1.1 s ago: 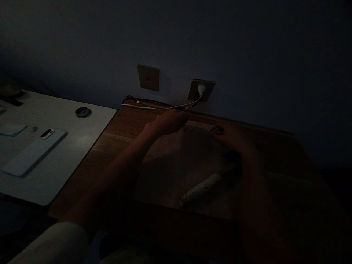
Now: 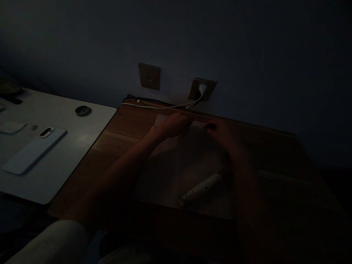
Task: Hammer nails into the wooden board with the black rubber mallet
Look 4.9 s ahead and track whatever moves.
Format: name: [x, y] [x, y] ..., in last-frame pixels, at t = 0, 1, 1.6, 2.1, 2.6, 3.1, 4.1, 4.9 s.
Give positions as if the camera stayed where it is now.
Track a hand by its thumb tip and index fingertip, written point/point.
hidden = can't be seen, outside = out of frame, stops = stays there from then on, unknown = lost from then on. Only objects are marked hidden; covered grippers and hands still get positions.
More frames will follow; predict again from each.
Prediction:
left hand: [185, 126]/[188, 128] [186, 123]/[189, 127] [189, 127]/[194, 130] [190, 129]/[195, 132] [190, 128]/[193, 127] [198, 134]/[200, 134] [205, 118]/[206, 122] [211, 123]/[202, 130]
right hand: [207, 130]/[200, 129] [204, 131]/[196, 129] [205, 128]/[198, 127] [206, 128]/[199, 127] [206, 130]/[201, 129] [203, 135]/[201, 135] [204, 123]/[198, 119] [225, 109]/[220, 105]

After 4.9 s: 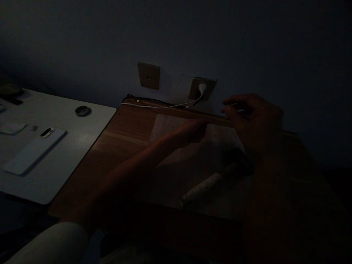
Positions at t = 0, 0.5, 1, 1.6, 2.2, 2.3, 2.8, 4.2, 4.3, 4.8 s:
black rubber mallet with pale handle: [217, 177] [217, 177] [217, 177] [217, 177] [217, 177] [217, 177] [217, 177] [145, 163] [148, 162] [204, 185]
square wooden board: [191, 164] [191, 164] [191, 164] [191, 164] [191, 164] [191, 164] [191, 164] [136, 154] [138, 154] [179, 169]
left hand: [211, 122]/[202, 129] [199, 151]/[201, 153] [201, 149]/[202, 156] [200, 147]/[207, 152] [199, 126]/[209, 130] [188, 132]/[200, 133] [140, 175]/[147, 161] [75, 160]/[78, 157] [79, 161]/[81, 157] [121, 189]/[125, 177]
right hand: [225, 108]/[221, 105] [223, 110]/[219, 106] [221, 111]/[216, 108] [219, 112]/[215, 109] [235, 102]/[232, 103] [245, 99]/[243, 94] [253, 137]/[247, 127] [169, 196]/[169, 187] [172, 195]/[172, 188] [231, 198]/[228, 194]

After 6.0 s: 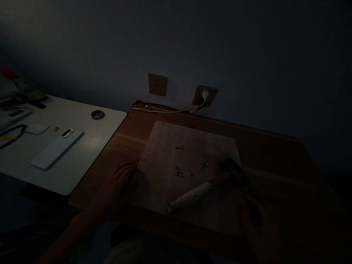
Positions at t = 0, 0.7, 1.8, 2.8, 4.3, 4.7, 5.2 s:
black rubber mallet with pale handle: [209, 186] [208, 187] [220, 196] [242, 198] [238, 163] [237, 163] [234, 162]
left hand: [136, 180]/[139, 170] [169, 153]/[172, 150] [204, 173]/[211, 166] [218, 145]/[222, 148] [216, 138]/[224, 134] [216, 137]/[225, 133] [217, 138]/[226, 130]
right hand: [241, 201]/[241, 199] [212, 174]/[210, 179] [228, 179]/[223, 177] [234, 173]/[244, 170] [232, 149]/[234, 150] [231, 148]/[232, 151] [228, 148]/[228, 152]

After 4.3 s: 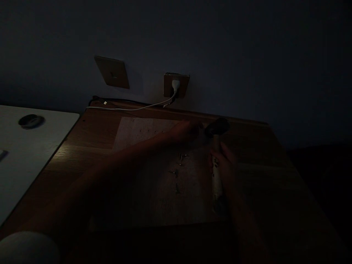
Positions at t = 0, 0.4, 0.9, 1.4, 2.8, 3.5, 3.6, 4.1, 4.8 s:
black rubber mallet with pale handle: [216, 161] [215, 162] [211, 162] [211, 162] [218, 161] [217, 161] [216, 162] [202, 162] [207, 162]
small metal nail: [181, 164] [181, 164] [181, 164] [181, 164] hidden [190, 129] [190, 130] [189, 130] [191, 133]
small metal nail: [181, 157] [181, 157] [181, 157] [181, 157] [181, 157] [181, 157] [181, 157] [181, 157] [185, 144]
left hand: [194, 135]/[201, 130] [193, 134]/[202, 128] [194, 134]/[203, 124] [194, 134]/[203, 125] [180, 161]/[181, 166] [184, 133]/[190, 133] [184, 134]/[190, 133] [183, 132]/[193, 124] [177, 154]/[180, 153]
right hand: [208, 148]/[211, 148] [207, 148]/[209, 150] [203, 149]/[204, 152] [203, 150]/[205, 151] [212, 149]/[216, 151] [211, 150]/[215, 151] [208, 150]/[213, 152] [193, 150]/[195, 154] [200, 151]/[202, 151]

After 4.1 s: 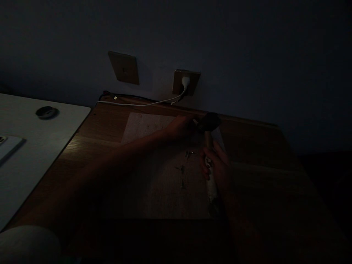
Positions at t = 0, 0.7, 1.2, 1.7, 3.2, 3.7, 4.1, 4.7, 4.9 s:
black rubber mallet with pale handle: [210, 158] [214, 159] [214, 159] [213, 159] [199, 157] [209, 156] stops
small metal nail: [186, 153] [191, 140] [195, 131] [190, 123] [187, 124] [187, 128] [187, 130] stops
small metal nail: [191, 153] [191, 153] [191, 153] [191, 153] [191, 153] [188, 142] [186, 134] [182, 123] [180, 124]
left hand: [190, 130]/[200, 122] [184, 150]/[186, 149] [182, 139]/[187, 141] [182, 129]/[184, 130] [185, 129]/[192, 119] [188, 142]/[186, 139] [189, 154]/[192, 155] [177, 126]/[181, 125] [176, 128]/[179, 128]
right hand: [201, 146]/[202, 150] [207, 148]/[210, 148] [208, 148]/[211, 147] [207, 148]/[209, 149] [189, 146]/[190, 144] [204, 146]/[207, 143] [204, 147]/[207, 146] [203, 145]/[204, 146] [202, 145]/[203, 147]

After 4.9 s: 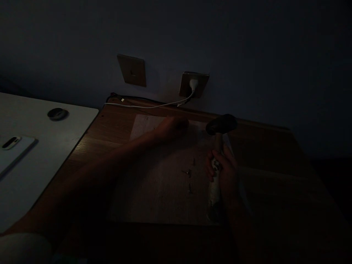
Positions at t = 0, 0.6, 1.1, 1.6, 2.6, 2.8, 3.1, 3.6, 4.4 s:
black rubber mallet with pale handle: [217, 161] [206, 162] [198, 161] [197, 163] [216, 159] [216, 159] [215, 159] [214, 159] [212, 159]
small metal nail: [194, 162] [194, 162] hidden hidden hidden hidden hidden hidden [175, 125]
left hand: [182, 130]/[185, 130] [181, 131]/[189, 123] [185, 132]/[191, 120] [185, 133]/[191, 120] [189, 155]/[195, 156] [189, 156]/[192, 159] [187, 152]/[187, 154] [185, 147]/[185, 151] [172, 130]/[178, 129]
right hand: [211, 149]/[212, 151] [198, 148]/[196, 146] [189, 148]/[190, 141] [187, 149]/[188, 141] [211, 148]/[213, 143] [212, 147]/[214, 145] [211, 148]/[213, 142] [210, 147]/[213, 144] [208, 147]/[208, 147]

